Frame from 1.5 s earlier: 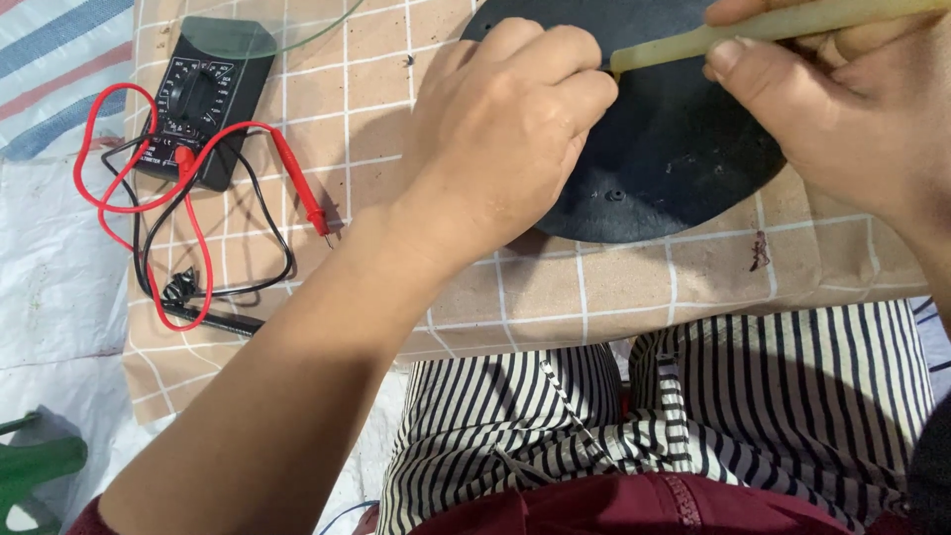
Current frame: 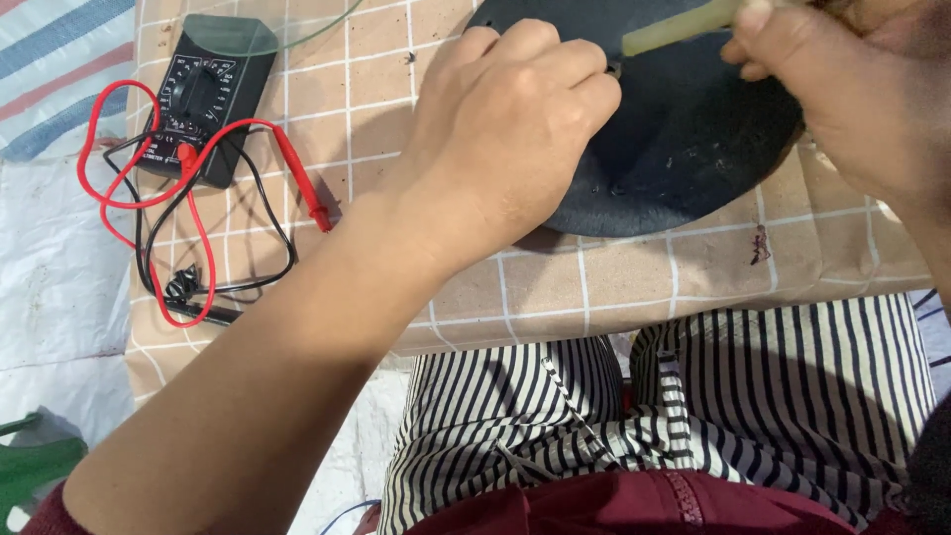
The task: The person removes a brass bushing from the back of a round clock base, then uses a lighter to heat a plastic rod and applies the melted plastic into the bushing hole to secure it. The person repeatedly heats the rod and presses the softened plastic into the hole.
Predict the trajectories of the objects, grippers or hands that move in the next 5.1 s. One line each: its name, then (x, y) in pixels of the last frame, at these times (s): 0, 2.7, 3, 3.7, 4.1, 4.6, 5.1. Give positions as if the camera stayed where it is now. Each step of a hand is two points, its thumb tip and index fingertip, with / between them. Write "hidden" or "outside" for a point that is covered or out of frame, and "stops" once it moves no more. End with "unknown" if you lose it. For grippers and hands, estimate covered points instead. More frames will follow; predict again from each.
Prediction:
pale yellow plastic glue rod: (698, 21) hidden hidden outside outside outside outside
left hand: (583, 109)/(569, 123) (561, 119)/(591, 114) (546, 119)/(574, 133) (555, 113)/(584, 115) (564, 110)/(591, 104) (563, 104)/(577, 120) (567, 108)/(576, 123)

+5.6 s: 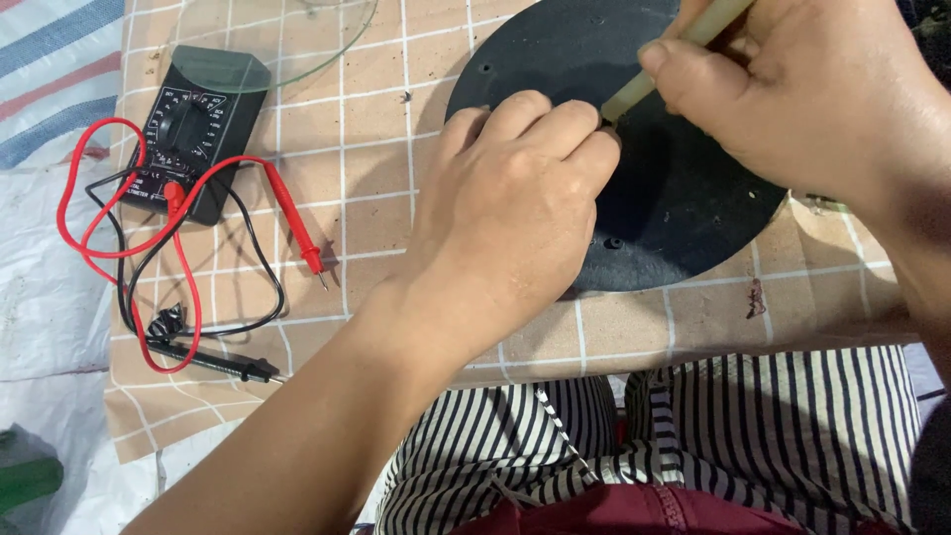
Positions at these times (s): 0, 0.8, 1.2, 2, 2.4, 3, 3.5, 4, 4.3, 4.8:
pale yellow plastic glue rod: (710, 22) (720, 7) (741, 12) (746, 23) (741, 14) (730, 22) (705, 21) (674, 62) (731, 8) (714, 9)
right hand: (655, 50)/(683, 87) (660, 26)/(683, 82) (680, 56)/(666, 72) (688, 76)/(686, 66) (693, 52)/(682, 46) (674, 42)/(683, 68) (651, 57)/(679, 86) (699, 12)/(693, 45) (676, 31)/(679, 50) (644, 51)/(715, 71)

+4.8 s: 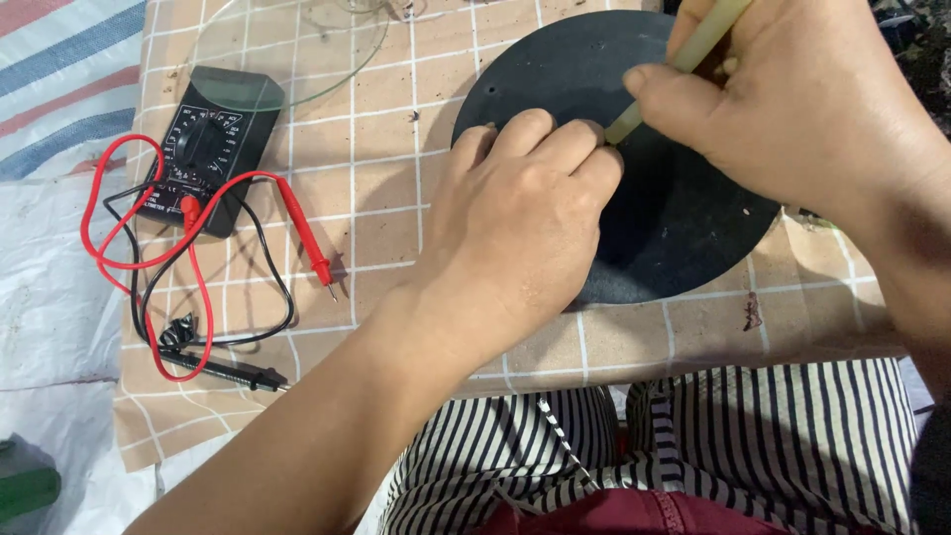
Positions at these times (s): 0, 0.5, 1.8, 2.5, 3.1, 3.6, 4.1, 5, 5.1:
pale yellow plastic glue rod: (704, 37) (724, 23) (660, 43) (662, 37) (712, 36) hidden hidden (452, 89) (455, 79)
green lighter: (832, 215) (832, 215) (832, 215) (832, 215) (832, 215) (832, 215) (832, 215) (924, 225) (920, 224)
left hand: (564, 191)/(578, 203) (560, 189)/(578, 204) (571, 196)/(600, 178) (566, 202)/(587, 196) (561, 200)/(584, 200) (582, 199)/(600, 168) (741, 188)/(748, 164) (703, 85)/(553, 170) (684, 68)/(537, 154)
right hand: (640, 74)/(706, 94) (667, 38)/(682, 102) (618, 84)/(657, 93) (620, 57)/(680, 119) outside/(721, 30) unknown

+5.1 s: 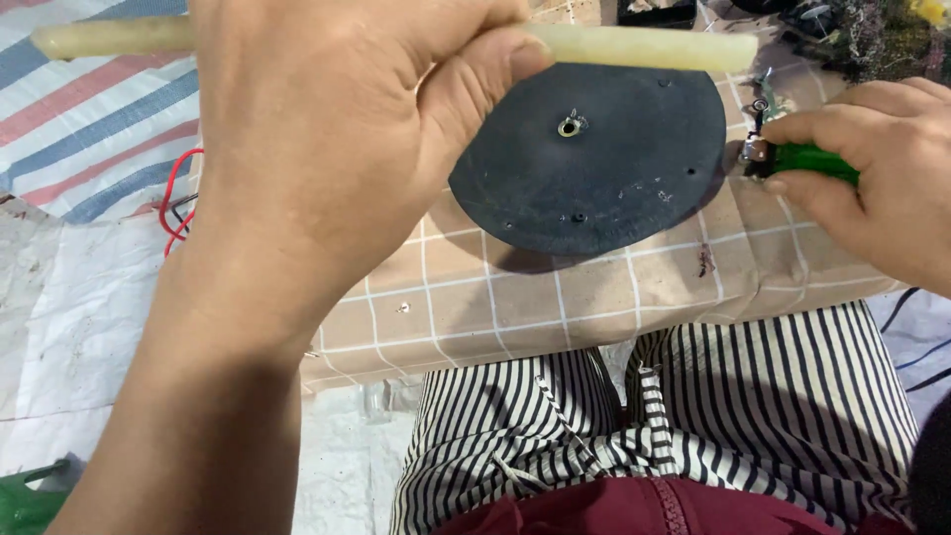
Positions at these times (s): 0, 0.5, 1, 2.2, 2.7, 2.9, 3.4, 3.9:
pale yellow plastic glue rod: (394, 37) (401, 1) outside (591, 36) (602, 44) (556, 52) (484, 64) (480, 82)
green lighter: (814, 160) (867, 125) (769, 177) (750, 200) (753, 198) (751, 203) (854, 126) (794, 158)
left hand: (535, 23)/(449, 81) (526, 5)/(445, 65) outside/(463, 48) (554, 9)/(506, 27) (563, 24)/(529, 26) unknown
right hand: (772, 179)/(774, 124) (891, 91)/(851, 52) (843, 52)/(699, 194) (766, 126)/(673, 207) (775, 122)/(673, 207) (780, 115)/(671, 211) (882, 61)/(808, 87) (742, 123)/(758, 105)

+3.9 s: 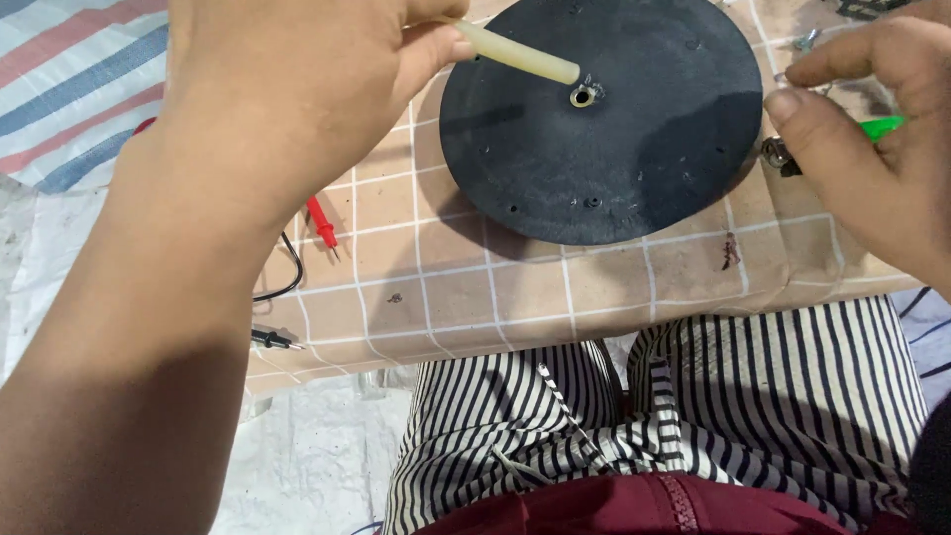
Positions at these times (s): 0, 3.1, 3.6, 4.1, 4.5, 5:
pale yellow plastic glue rod: (483, 42) (522, 31) (531, 27) (539, 26) (548, 22) (573, 42)
green lighter: (854, 140) (763, 147) stops
right hand: (785, 95)/(804, 74) (542, 74)/(535, 26) (539, 66)/(519, 63) (548, 64)/(520, 59) (554, 48)/(554, 51) (578, 4)/(597, 35)

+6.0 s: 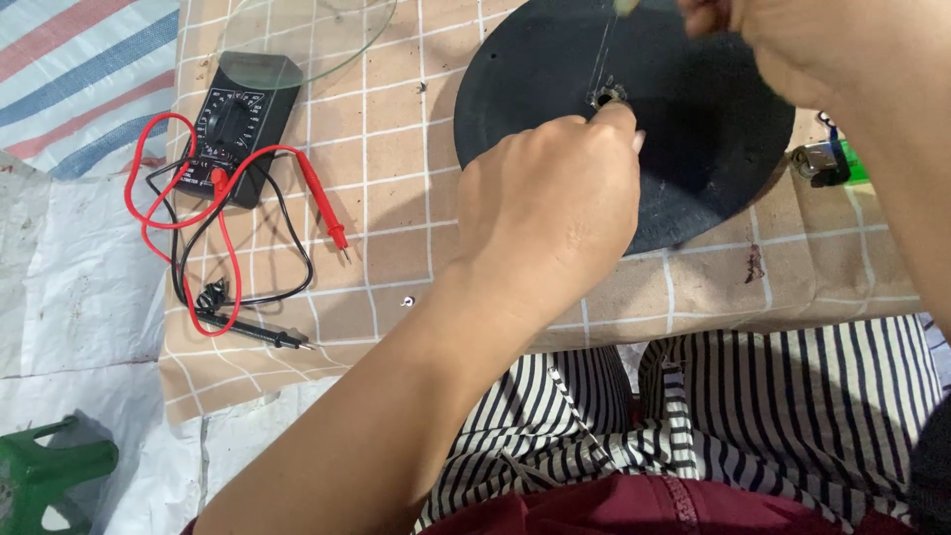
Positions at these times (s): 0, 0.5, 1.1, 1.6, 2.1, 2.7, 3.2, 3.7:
pale yellow plastic glue rod: (626, 6) (620, 41) (633, 27) (630, 22) (632, 24) outside outside outside
left hand: (618, 140)/(608, 168) (590, 160)/(603, 177) (586, 161)/(602, 183) (573, 175)/(599, 182) (586, 166)/(602, 183) (595, 78)/(587, 106) outside/(629, 12) outside
right hand: outside/(654, 10) (664, 2)/(665, 42) (617, 43)/(656, 49) (613, 28)/(685, 61) (618, 34)/(717, 68) (632, 40)/(626, 44) (608, 30)/(596, 1) (654, 63)/(643, 53)

